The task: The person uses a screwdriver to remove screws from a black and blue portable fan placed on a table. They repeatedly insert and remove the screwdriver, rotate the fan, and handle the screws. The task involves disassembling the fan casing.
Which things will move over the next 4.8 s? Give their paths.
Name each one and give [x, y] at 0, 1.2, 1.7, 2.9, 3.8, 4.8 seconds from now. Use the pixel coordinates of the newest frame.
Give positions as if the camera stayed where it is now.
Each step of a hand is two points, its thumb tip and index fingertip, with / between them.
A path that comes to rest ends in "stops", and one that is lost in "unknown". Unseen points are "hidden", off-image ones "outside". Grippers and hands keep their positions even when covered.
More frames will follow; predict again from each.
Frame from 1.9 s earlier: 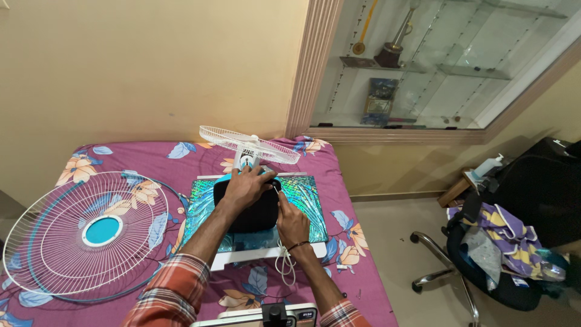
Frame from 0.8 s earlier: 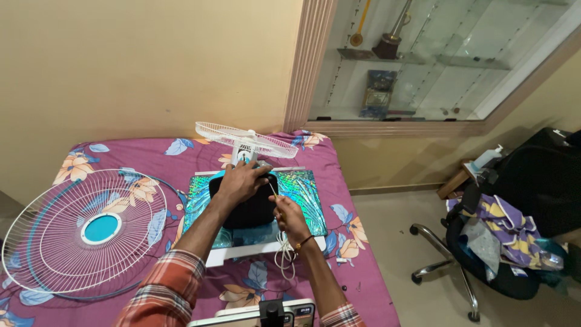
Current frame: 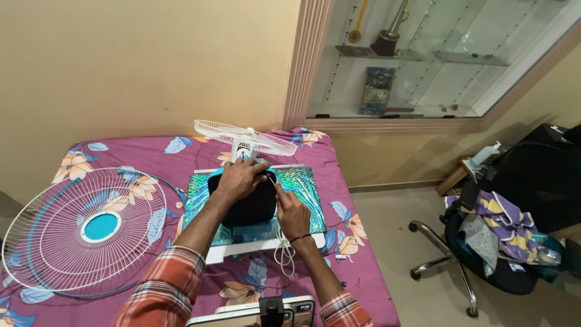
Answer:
right hand: [277, 197]/[276, 182] [276, 200]/[275, 183] [275, 194]/[276, 184] [279, 195]/[278, 195] [278, 202]/[276, 186] [278, 201]/[276, 185]

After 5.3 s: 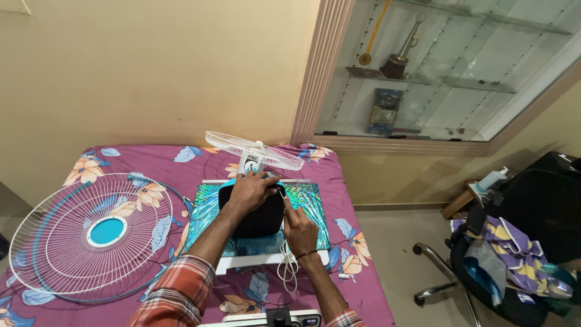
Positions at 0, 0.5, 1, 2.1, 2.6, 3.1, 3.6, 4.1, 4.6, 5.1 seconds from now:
yellow screwdriver: [285, 201] [285, 200] [285, 201] [285, 206] [282, 201] [282, 200] [280, 198] [281, 201] [285, 203] [290, 215]
right hand: [285, 213]/[286, 197] [286, 217]/[285, 198] [283, 214]/[284, 198] [290, 205]/[282, 201] [285, 213]/[285, 200] [283, 211]/[282, 195] [283, 212]/[281, 196] [281, 208]/[283, 197] [289, 204]/[280, 199] [294, 213]/[285, 209]

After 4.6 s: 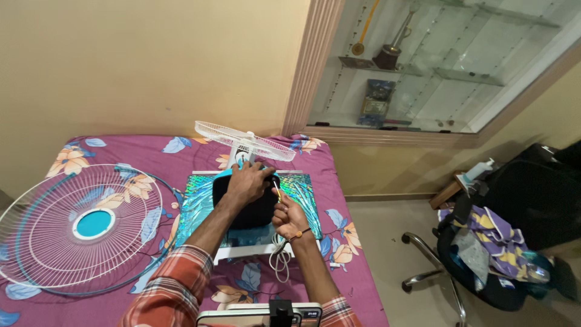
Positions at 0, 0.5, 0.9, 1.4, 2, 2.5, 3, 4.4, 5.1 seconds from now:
yellow screwdriver: [279, 194] [283, 206] [307, 222] stops
left hand: [268, 185]/[272, 170] [266, 187]/[270, 164] [256, 182]/[259, 163] [242, 184]/[240, 160] [236, 189]/[228, 163] [229, 189]/[217, 163] [195, 214]/[186, 197] [277, 295]/[276, 284] [334, 307]/[331, 293]
right hand: [283, 195]/[274, 190] [289, 204]/[279, 200] [303, 230]/[305, 222] [303, 222]/[306, 216] [303, 220]/[308, 216] [306, 228]/[311, 215] [276, 231]/[280, 221] [333, 295]/[333, 287] [389, 303]/[386, 295]

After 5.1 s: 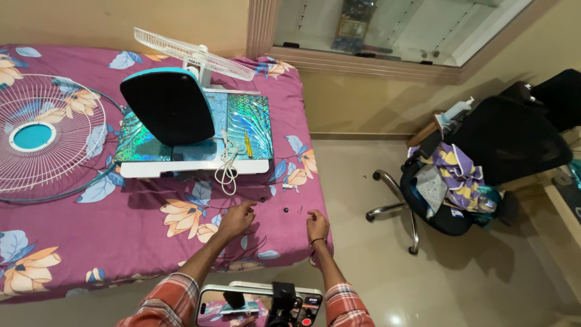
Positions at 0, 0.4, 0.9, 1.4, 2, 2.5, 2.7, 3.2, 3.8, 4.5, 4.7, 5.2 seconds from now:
small black rubber foot: [262, 199] [262, 199] hidden hidden hidden hidden [260, 182] [210, 150] [176, 133] [183, 138] [187, 140] [192, 141]
small metal screw: hidden hidden hidden hidden hidden hidden hidden hidden hidden [124, 128] [129, 132] [150, 134]
left hand: [254, 214]/[255, 204] [236, 216]/[238, 206] [228, 212]/[228, 202] [216, 210]/[215, 202] [202, 206]/[200, 198] [214, 200]/[213, 190] [223, 191]/[222, 181] [195, 163]/[190, 157] [145, 137]/[135, 133] [121, 130]/[122, 123] [125, 134]/[126, 126] [149, 134]/[152, 128]
right hand: [310, 216]/[310, 210] [288, 206]/[287, 203] [264, 197]/[259, 194] [266, 185]/[265, 183] [264, 189]/[263, 182] [264, 195]/[262, 194] [256, 178]/[254, 178] [203, 151]/[201, 149] [159, 130]/[158, 125] [145, 132]/[147, 127] [143, 134]/[144, 129] [158, 131]/[157, 128]

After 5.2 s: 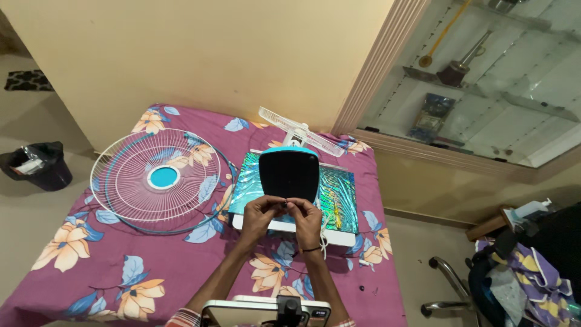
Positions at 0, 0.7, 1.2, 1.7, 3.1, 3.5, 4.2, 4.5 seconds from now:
small black rubber foot: [288, 204] [308, 210] [309, 210] [301, 209] [297, 196] stops
small metal screw: [281, 204] [306, 208] [308, 210] [300, 208] [295, 196] stops
left hand: [281, 205]/[283, 200] [303, 209]/[304, 202] [306, 211]/[308, 205] [299, 208]/[301, 206] [295, 197]/[295, 194] stops
right hand: [289, 204]/[287, 200] [308, 212]/[310, 209] [309, 212]/[313, 212] [304, 214]/[303, 209] [296, 197]/[300, 195] stops

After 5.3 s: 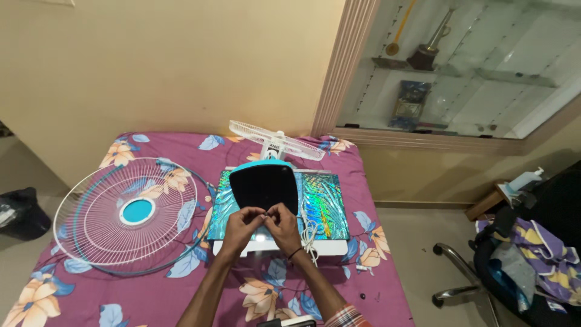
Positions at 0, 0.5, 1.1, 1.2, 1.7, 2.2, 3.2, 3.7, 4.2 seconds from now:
small black rubber foot: [267, 215] [270, 215] [273, 210] [274, 207] [272, 201] [289, 191] [285, 196] [282, 198] [279, 198]
small metal screw: [266, 214] [269, 215] [272, 209] [272, 206] [271, 200] [288, 190] [284, 195] [281, 198] [279, 197]
left hand: [263, 218]/[264, 214] [262, 216]/[263, 208] [235, 196]/[232, 188] [234, 192]/[229, 182] [241, 196]/[237, 158] [254, 192]/[256, 169] [261, 195]/[257, 166] [264, 190]/[258, 162] [267, 188]/[263, 164]
right hand: [265, 217]/[270, 216] [269, 215]/[273, 214] [271, 209]/[273, 210] [272, 207]/[273, 207] [271, 202]/[275, 201] [288, 192]/[292, 190] [284, 198]/[289, 196] [281, 202]/[285, 198] [278, 202]/[282, 198]

